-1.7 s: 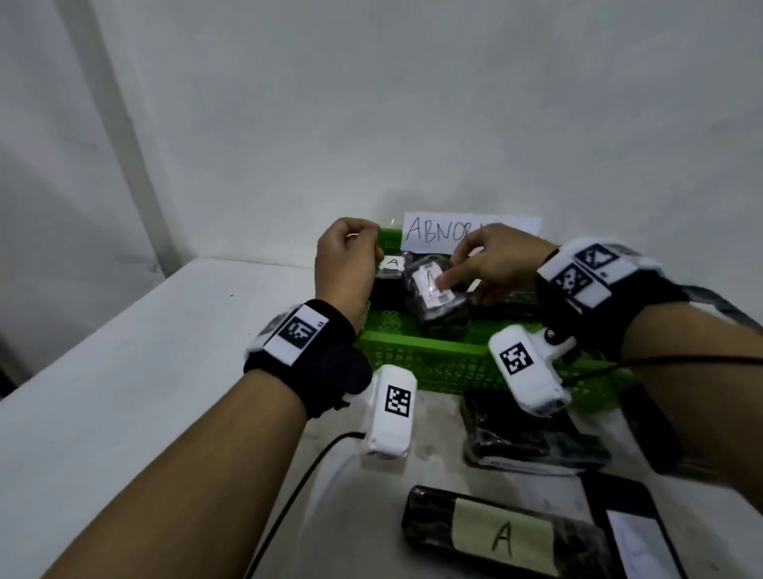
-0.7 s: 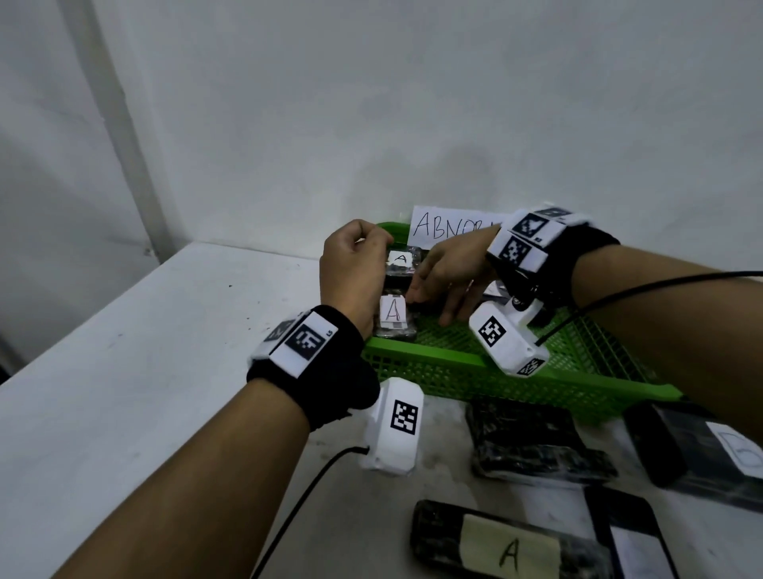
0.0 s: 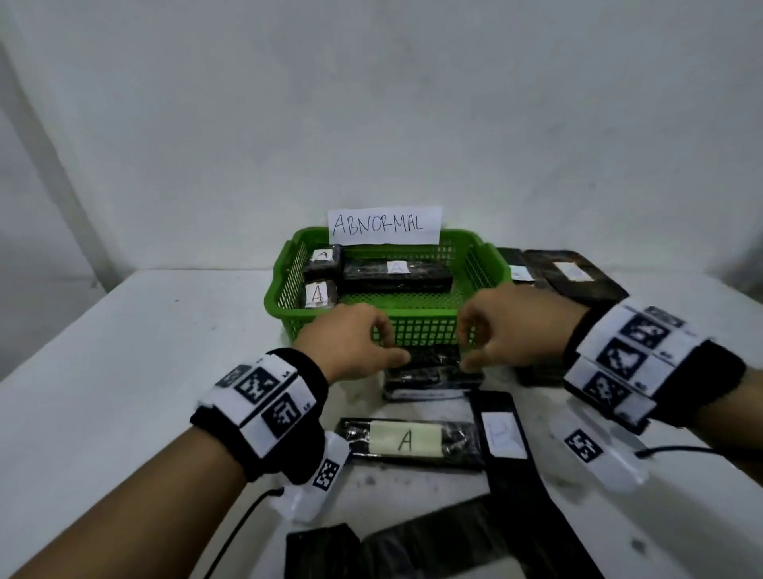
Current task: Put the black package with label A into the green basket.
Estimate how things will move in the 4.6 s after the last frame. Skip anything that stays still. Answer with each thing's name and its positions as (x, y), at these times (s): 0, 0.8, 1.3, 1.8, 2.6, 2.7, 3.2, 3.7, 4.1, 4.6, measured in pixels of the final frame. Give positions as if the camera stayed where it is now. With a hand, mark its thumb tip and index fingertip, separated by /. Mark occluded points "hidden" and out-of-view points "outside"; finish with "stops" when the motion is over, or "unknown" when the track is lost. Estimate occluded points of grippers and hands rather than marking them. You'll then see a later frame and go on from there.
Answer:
oblong black package with blue A on white label: (432, 383) (400, 260) (433, 251) (417, 278) (432, 290) (423, 290) (418, 274) (456, 279) (461, 267) (459, 265)
left hand: (410, 354)/(391, 348) (360, 215)/(369, 237) (397, 259)/(391, 228) (414, 254)/(398, 227) (428, 286)/(432, 251) (417, 286)/(424, 253) (404, 276)/(405, 246) (436, 313)/(444, 278) (446, 324)/(439, 294) (472, 330)/(437, 271)
right hand: (456, 371)/(462, 350) (440, 279)/(451, 265) (458, 248)/(458, 239) (419, 302)/(409, 293) (420, 287)/(419, 288) (417, 286)/(419, 290) (439, 280)/(434, 266) (451, 288)/(483, 253) (447, 262)/(452, 238) (446, 266)/(450, 252)

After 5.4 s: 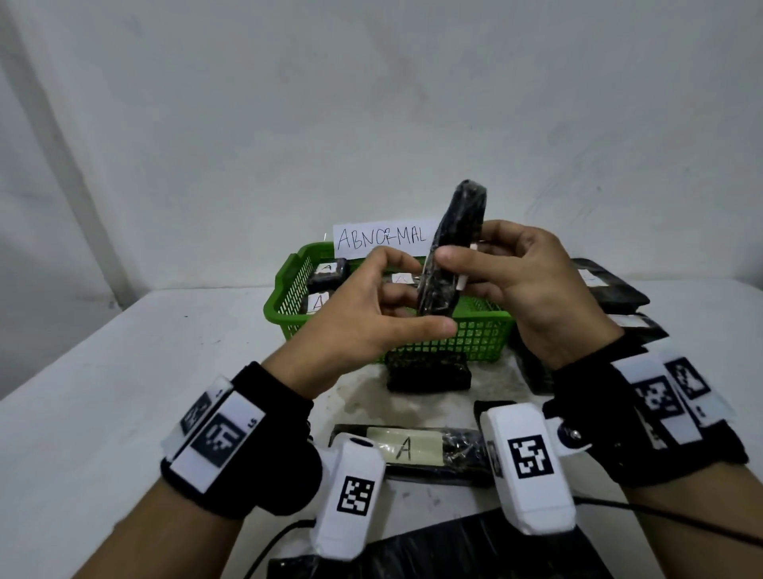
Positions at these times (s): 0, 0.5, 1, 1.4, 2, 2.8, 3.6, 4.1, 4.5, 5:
oblong black package with blue A on white label: (451, 254) (465, 252) (456, 259) (456, 267) (419, 271) (406, 266) (420, 248) (417, 238) (418, 264) (438, 288)
left hand: (457, 329)/(426, 279) (425, 304)/(441, 288) (414, 302)/(431, 294) (438, 304)/(438, 275) (415, 298)/(411, 255) (415, 280)/(401, 243) (413, 290)/(404, 253) (393, 248)/(381, 239) (415, 298)/(407, 234) (444, 330)/(429, 275)
right hand: (441, 257)/(446, 235) (440, 258)/(440, 248) (486, 216)/(459, 218) (443, 256)/(446, 226) (432, 258)/(422, 253) (431, 240)/(427, 221) (447, 247)/(428, 229) (446, 249)/(459, 229) (441, 239)/(454, 206) (433, 271)/(441, 217)

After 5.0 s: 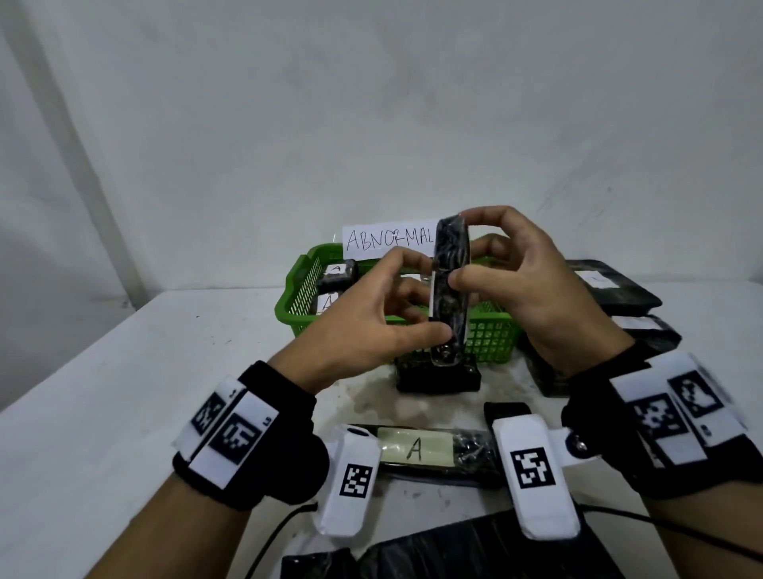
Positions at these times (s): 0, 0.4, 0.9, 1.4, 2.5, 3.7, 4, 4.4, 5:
oblong black package with blue A on white label: (449, 290) (429, 282) (443, 266) (403, 286) (381, 298) (396, 304) stops
long black package with yellow A label: (420, 452) (420, 452) (420, 452) (420, 452) (420, 452) (420, 452) (418, 452) (402, 371) (421, 257)
left hand: (456, 331)/(440, 277) (425, 303)/(423, 262) (451, 315)/(430, 269) (385, 306)/(399, 260) (324, 277)/(346, 282) (346, 281)/(363, 292) (398, 435)/(395, 421) (379, 394)/(379, 387) (386, 257)/(383, 239)
right hand: (444, 272)/(452, 220) (442, 275)/(435, 252) (474, 210)/(464, 211) (436, 308)/(437, 269) (402, 305)/(400, 280) (404, 349)/(431, 341) (440, 470)/(439, 436) (426, 343)/(413, 305) (444, 257)/(444, 242)

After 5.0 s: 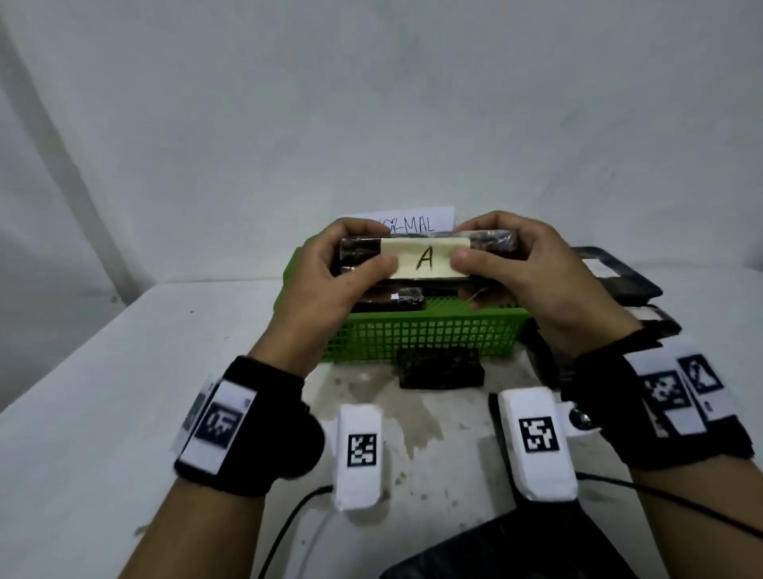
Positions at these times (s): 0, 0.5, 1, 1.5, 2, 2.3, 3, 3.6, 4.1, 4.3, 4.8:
long black package with yellow A label: (427, 257) (438, 265) (458, 261) (445, 269) (447, 271) (444, 269) (449, 263) (453, 267) (449, 264) (447, 271) (438, 291)
left hand: (391, 258)/(387, 238) (407, 269)/(403, 250) (422, 264)/(414, 250) (421, 271)/(411, 250) (422, 277)/(420, 253) (418, 280)/(405, 223) (422, 270)/(401, 264) (427, 281)/(411, 243) (432, 275)/(411, 243) (426, 290)/(411, 247) (425, 289)/(406, 261)
right hand: (452, 257)/(451, 241) (467, 274)/(458, 246) (461, 263)/(477, 236) (469, 260)/(462, 251) (456, 277)/(463, 250) (468, 256)/(472, 227) (462, 273)/(484, 244) (462, 290)/(478, 235) (462, 292)/(480, 233) (458, 285)/(465, 242) (450, 293)/(447, 273)

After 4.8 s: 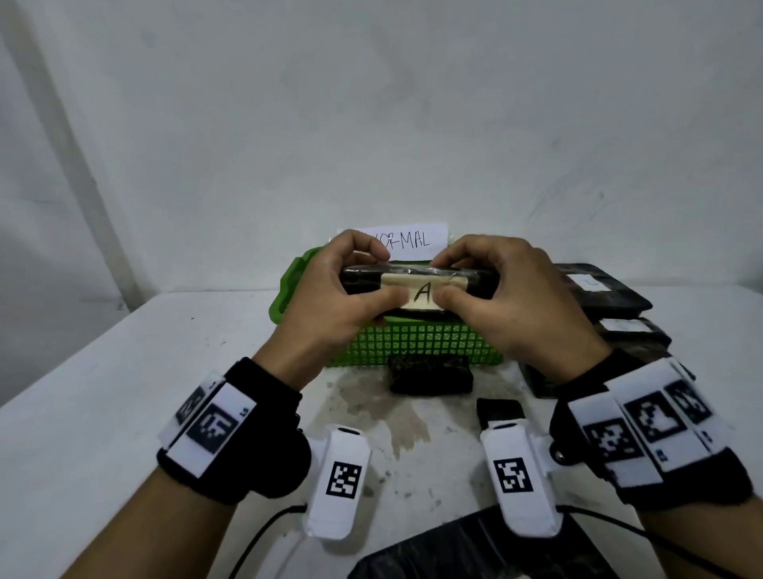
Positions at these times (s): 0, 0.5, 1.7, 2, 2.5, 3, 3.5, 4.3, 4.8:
long black package with yellow A label: (421, 289) (431, 266) (398, 273) (437, 277) (441, 276) (412, 256) (388, 291) (435, 289) (410, 290)
left hand: (409, 287)/(391, 260) (414, 287)/(421, 246) (414, 271)/(423, 277) (429, 296)/(434, 275) (434, 310)/(437, 277) (414, 288)/(400, 251) (388, 303)/(383, 269) (433, 341)/(430, 294) (409, 325)/(412, 282)
right hand: (432, 292)/(429, 272) (427, 269)/(424, 248) (424, 253)/(431, 223) (450, 253)/(466, 230) (441, 264)/(460, 225) (415, 286)/(412, 229) (407, 300)/(397, 272) (427, 283)/(432, 258) (423, 296)/(404, 274)

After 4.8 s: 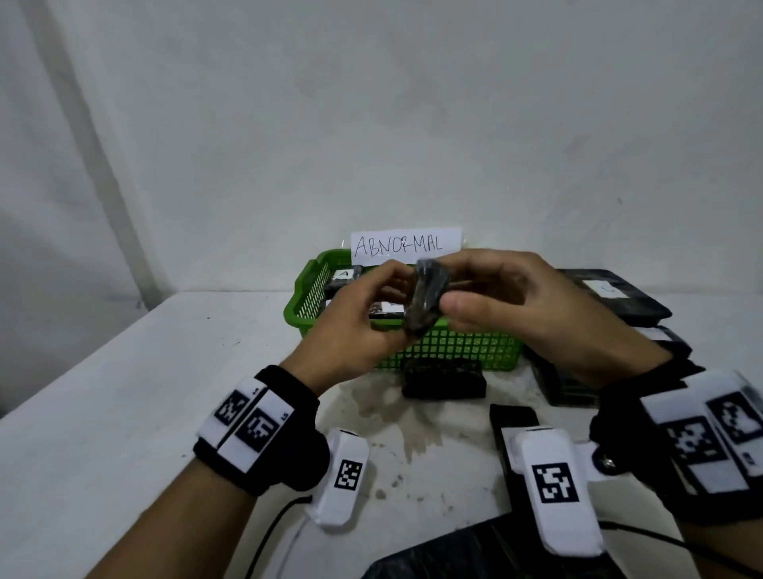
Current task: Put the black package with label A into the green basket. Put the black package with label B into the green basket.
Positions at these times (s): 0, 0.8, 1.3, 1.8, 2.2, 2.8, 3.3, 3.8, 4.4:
long black package with yellow A label: (426, 295) (427, 281) (431, 258) (407, 304) (405, 324) (409, 320) (409, 320) hidden hidden
large flat black package with B label: (486, 554) (486, 554) (486, 554) (486, 554) (486, 554) (486, 554) (486, 554) outside (456, 522)
small black package with cream label: hidden hidden hidden hidden hidden hidden outside outside (333, 514)
left hand: (423, 329)/(427, 286) (416, 320)/(431, 278) (319, 236)/(319, 220) (334, 267)/(345, 270) (344, 274)/(349, 283) (343, 269)/(348, 279) (394, 264)/(401, 276) (429, 518)/(390, 458) (315, 547)/(308, 520)
right hand: (440, 301)/(421, 279) (433, 284)/(429, 251) (436, 261)/(419, 238) (399, 306)/(392, 295) (396, 321)/(394, 313) (388, 292)/(395, 285) (479, 487)/(424, 425) outside/(428, 507) (414, 513)/(403, 412)

